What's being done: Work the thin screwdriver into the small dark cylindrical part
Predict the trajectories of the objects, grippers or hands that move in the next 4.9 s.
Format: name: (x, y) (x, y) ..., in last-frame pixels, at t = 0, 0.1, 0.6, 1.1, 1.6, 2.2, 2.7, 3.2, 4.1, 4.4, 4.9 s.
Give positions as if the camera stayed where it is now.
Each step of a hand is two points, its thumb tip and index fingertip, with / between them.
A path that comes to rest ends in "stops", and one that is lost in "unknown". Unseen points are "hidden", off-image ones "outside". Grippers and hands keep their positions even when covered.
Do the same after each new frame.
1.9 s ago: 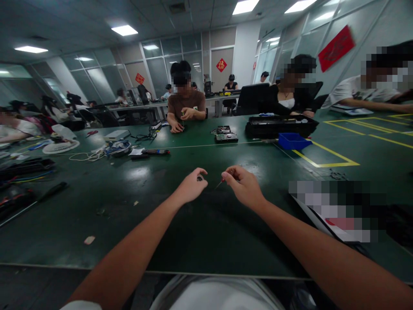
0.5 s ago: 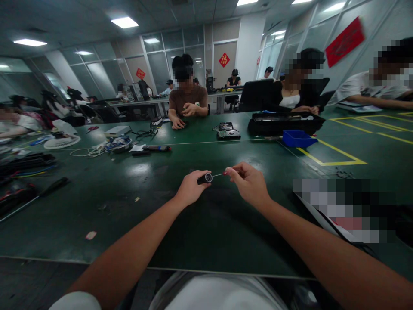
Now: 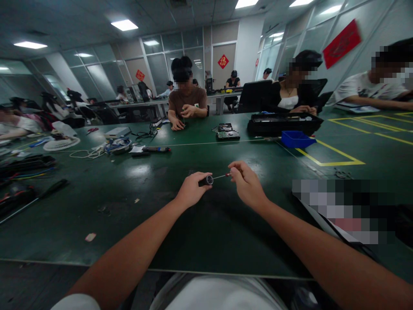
left hand: (210, 186)/(213, 175) (209, 186)/(212, 174) (209, 183)/(212, 171) (209, 183)/(211, 172) (210, 184)/(212, 171) (208, 184)/(211, 172) (209, 184)/(211, 171) (209, 182)/(213, 171) (209, 184)/(211, 173) (209, 185)/(212, 174) (207, 181)/(208, 167)

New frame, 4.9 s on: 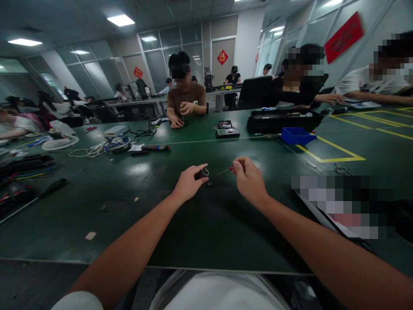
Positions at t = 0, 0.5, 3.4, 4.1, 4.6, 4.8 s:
small dark cylindrical part: (201, 174) (196, 173) hidden hidden (39, 201) (58, 190)
left hand: (207, 179)/(207, 165) (205, 171)/(203, 172) unknown

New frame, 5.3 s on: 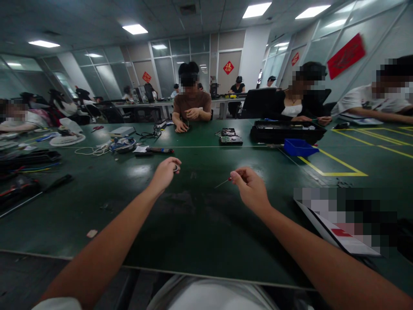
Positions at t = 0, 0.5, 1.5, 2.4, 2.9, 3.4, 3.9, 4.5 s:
small dark cylindrical part: (176, 168) (208, 185) stops
left hand: (176, 167)/(180, 164) (211, 190)/(216, 182) (212, 190)/(216, 179) stops
right hand: (232, 172)/(232, 176) (237, 170)/(234, 170) (232, 175)/(229, 175) (237, 168)/(235, 172) (238, 167)/(236, 171) (236, 171)/(234, 173) stops

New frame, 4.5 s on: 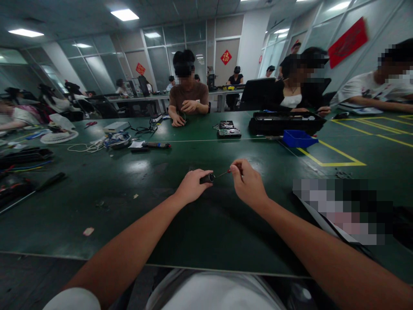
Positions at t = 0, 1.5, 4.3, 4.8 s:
left hand: (211, 184)/(214, 172) (220, 183)/(218, 180) (82, 172)/(80, 167) unknown
right hand: (232, 166)/(231, 169) (240, 162)/(238, 162) (235, 164)/(232, 166) (234, 164)/(232, 166)

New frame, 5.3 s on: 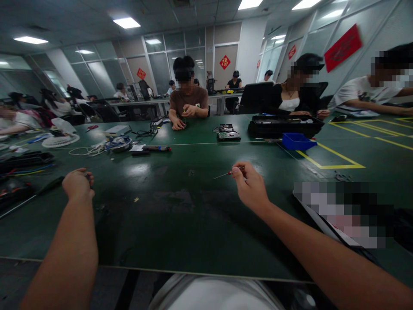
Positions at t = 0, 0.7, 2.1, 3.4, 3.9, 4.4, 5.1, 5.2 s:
small dark cylindrical part: (88, 177) (95, 178) (200, 178) (209, 182) stops
left hand: (87, 175)/(86, 171) (95, 174)/(93, 169) (202, 184)/(205, 172) (212, 189)/(215, 176) stops

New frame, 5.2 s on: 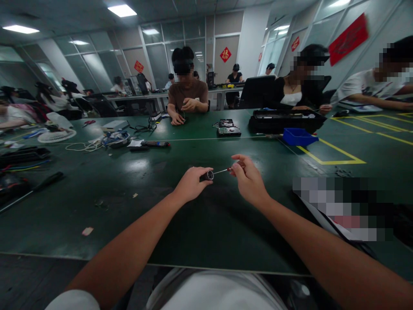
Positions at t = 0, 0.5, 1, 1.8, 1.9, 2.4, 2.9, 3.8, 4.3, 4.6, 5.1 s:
small dark cylindrical part: (206, 177) (206, 174) (205, 174) (203, 175) (204, 176) (204, 177) (198, 166) (197, 170) (116, 168) (85, 172) (81, 174)
small dark round insert: hidden hidden hidden hidden hidden (211, 177) (222, 194) hidden hidden hidden hidden
left hand: (211, 182)/(214, 170) (210, 179)/(214, 169) (209, 179)/(214, 168) (207, 181)/(211, 170) (208, 182)/(211, 171) (207, 183)/(212, 172) (204, 170)/(204, 165) (206, 171)/(210, 169) (119, 153)/(122, 156) (79, 168)/(83, 167) (78, 170)/(77, 166)

